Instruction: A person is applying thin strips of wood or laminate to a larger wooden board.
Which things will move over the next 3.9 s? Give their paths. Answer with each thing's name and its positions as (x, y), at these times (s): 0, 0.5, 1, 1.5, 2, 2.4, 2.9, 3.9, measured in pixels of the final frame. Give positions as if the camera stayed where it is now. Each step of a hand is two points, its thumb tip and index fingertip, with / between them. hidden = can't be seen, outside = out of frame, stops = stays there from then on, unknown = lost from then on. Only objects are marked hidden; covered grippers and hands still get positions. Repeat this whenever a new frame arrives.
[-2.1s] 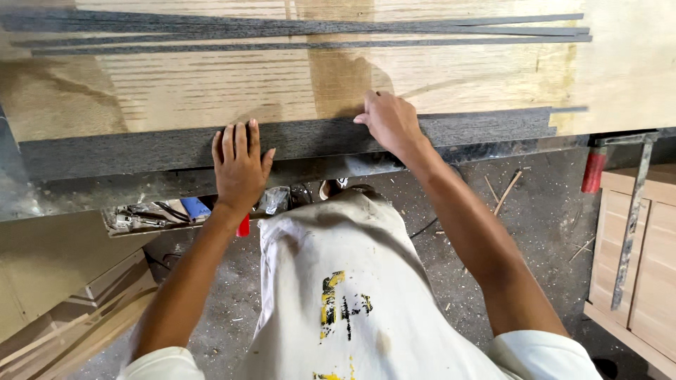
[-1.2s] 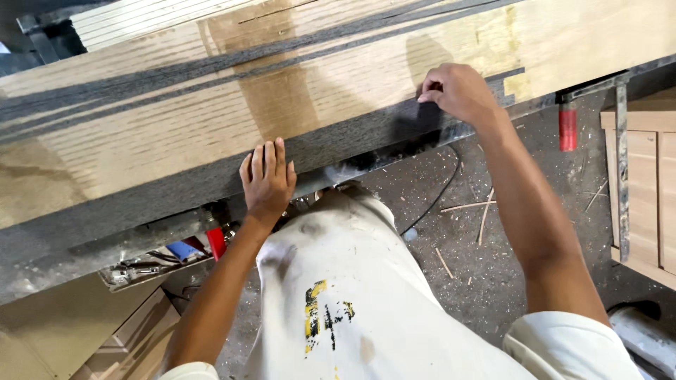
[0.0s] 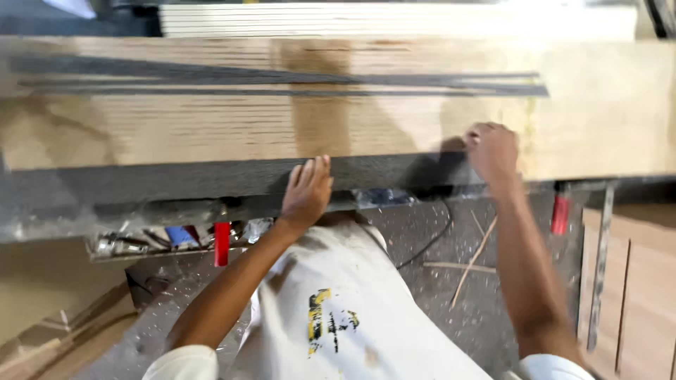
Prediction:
thin dark grey veneer strip: (294, 93) (302, 94) (257, 156) (205, 171) (202, 160) (211, 152) (206, 152) (227, 151)
left hand: (330, 179)/(328, 158) (244, 173)/(238, 153) (155, 149)/(173, 145) (35, 168)/(63, 157) (10, 158)/(12, 173) (22, 160)/(18, 160) (6, 167)/(7, 164) (52, 157)/(61, 159)
right hand: (469, 138)/(469, 136) (285, 102)/(289, 95) (233, 176)/(234, 157) (119, 187)/(122, 188) (93, 179)/(105, 179) (112, 173)/(120, 172) (119, 172)/(126, 173) (124, 171)/(135, 170)

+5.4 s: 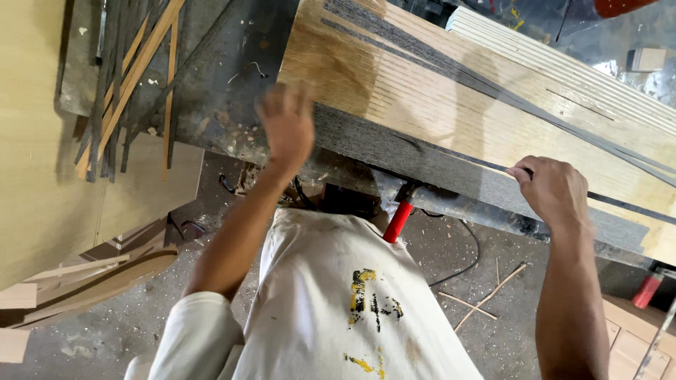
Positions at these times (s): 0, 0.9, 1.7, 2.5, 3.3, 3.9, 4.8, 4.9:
thin dark grey veneer strip: (475, 160) (481, 163) (503, 172) (512, 173) (513, 172) (524, 176) (519, 178) (518, 178)
left hand: (304, 104)/(305, 80) (455, 179)/(466, 157) (471, 180)/(473, 158) (513, 193)/(520, 173) (514, 193)/(521, 174) (518, 194)/(525, 175) (512, 195)/(520, 177) (513, 196)/(520, 177)
right hand: (511, 168)/(513, 173) (486, 170)/(491, 175) (531, 183)/(538, 183) (547, 185)/(549, 188) (596, 202)/(598, 203) (639, 216)/(638, 215) (648, 225)/(652, 222) (646, 227)/(651, 223)

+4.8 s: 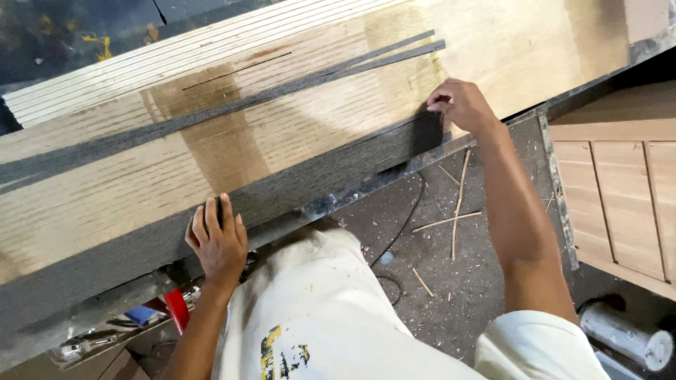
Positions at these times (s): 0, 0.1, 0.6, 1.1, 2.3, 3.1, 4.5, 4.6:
right hand: (429, 110)/(429, 104) (429, 113)/(430, 105) (431, 113)/(433, 108) (434, 108)/(432, 110) (428, 115)/(427, 113) (433, 108)/(431, 108) (417, 124)/(422, 115) (421, 123)/(430, 110)

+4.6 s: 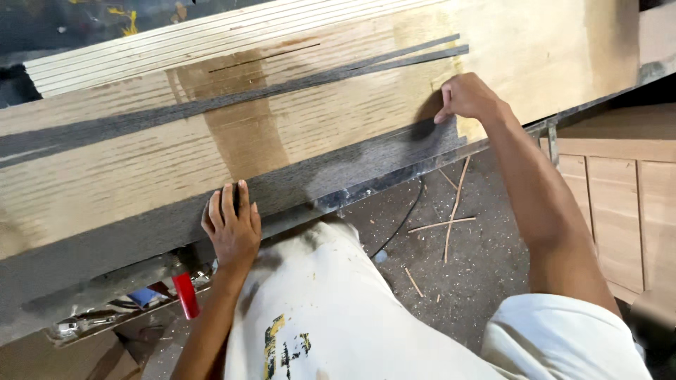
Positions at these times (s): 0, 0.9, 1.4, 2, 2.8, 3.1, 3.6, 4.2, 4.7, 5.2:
thin dark grey veneer strip: (249, 180) (183, 201) hidden hidden hidden hidden hidden hidden hidden hidden
thin dark grey veneer strip: (215, 106) (169, 118) (183, 129) (162, 232) (110, 254) (108, 245) (112, 234) (98, 236) (114, 225) (139, 214)
left hand: (251, 204)/(242, 183) (242, 216)/(231, 197) (185, 234)/(160, 209) outside outside outside outside outside (46, 272)/(3, 256) (94, 259)/(57, 238)
right hand: (437, 124)/(446, 112) (153, 130)/(157, 115) (175, 146)/(171, 137) (135, 254)/(152, 246) (121, 250)/(130, 244) (120, 242)/(137, 234) (116, 235)/(138, 230) (109, 233)/(125, 229) (112, 231)/(128, 227) (130, 222)/(148, 217)

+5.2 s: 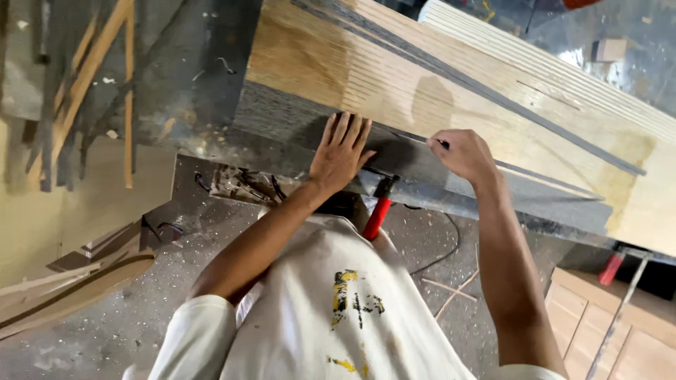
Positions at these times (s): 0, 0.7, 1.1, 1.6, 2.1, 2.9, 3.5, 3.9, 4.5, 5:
thin dark grey veneer strip: (423, 139) (483, 156) (453, 149) (445, 149) (458, 154) (468, 157) (488, 160) (485, 159) (463, 159) hidden
left hand: (374, 149)/(368, 119) (379, 150)/(378, 123) (379, 148)/(380, 123) (379, 149)/(385, 125) (499, 187)/(506, 164) (498, 185)/(506, 165) (505, 186)/(509, 164) (504, 186)/(509, 164) (496, 190)/(502, 165) (457, 181)/(458, 155)
right hand: (428, 142)/(428, 146) (533, 179)/(533, 174) (507, 172)/(510, 169) (505, 172)/(507, 174) (518, 177)/(516, 173) (560, 187)/(559, 187) (610, 203)/(609, 200) (604, 204)/(601, 201) (586, 220)/(587, 211) (486, 91)/(489, 83)

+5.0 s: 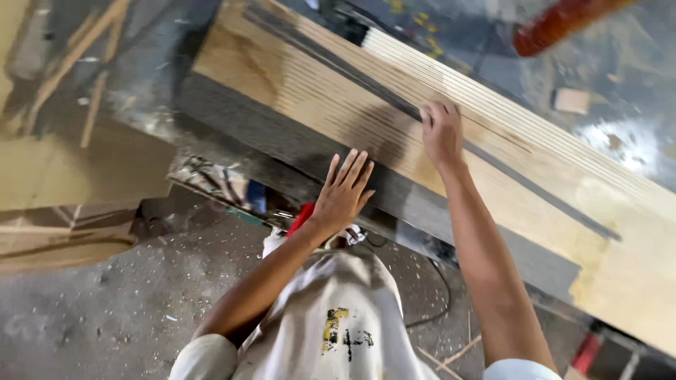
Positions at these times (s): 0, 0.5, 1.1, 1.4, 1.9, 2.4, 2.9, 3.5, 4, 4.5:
thin dark grey veneer strip: (428, 120) (409, 111) (364, 146) (359, 142) (359, 143) (365, 149) (385, 161) (385, 160) (380, 159) (395, 170)
left hand: (375, 190)/(374, 161) (284, 139)/(276, 110) (203, 62)/(206, 65) (210, 66)/(210, 68) (207, 61)/(212, 68) (212, 69)/(210, 70) (208, 66)/(206, 68) (258, 111)/(252, 94) (314, 148)/(314, 123) (315, 144)/(318, 125)
right hand: (423, 113)/(426, 106) (365, 83)/(372, 85) (325, 130)/(327, 129) (312, 121)/(312, 121) (316, 123)/(315, 122) (341, 137)/(340, 135) (383, 161)/(384, 158) (384, 159)/(387, 159) (382, 158)/(388, 159) (429, 183)/(432, 182)

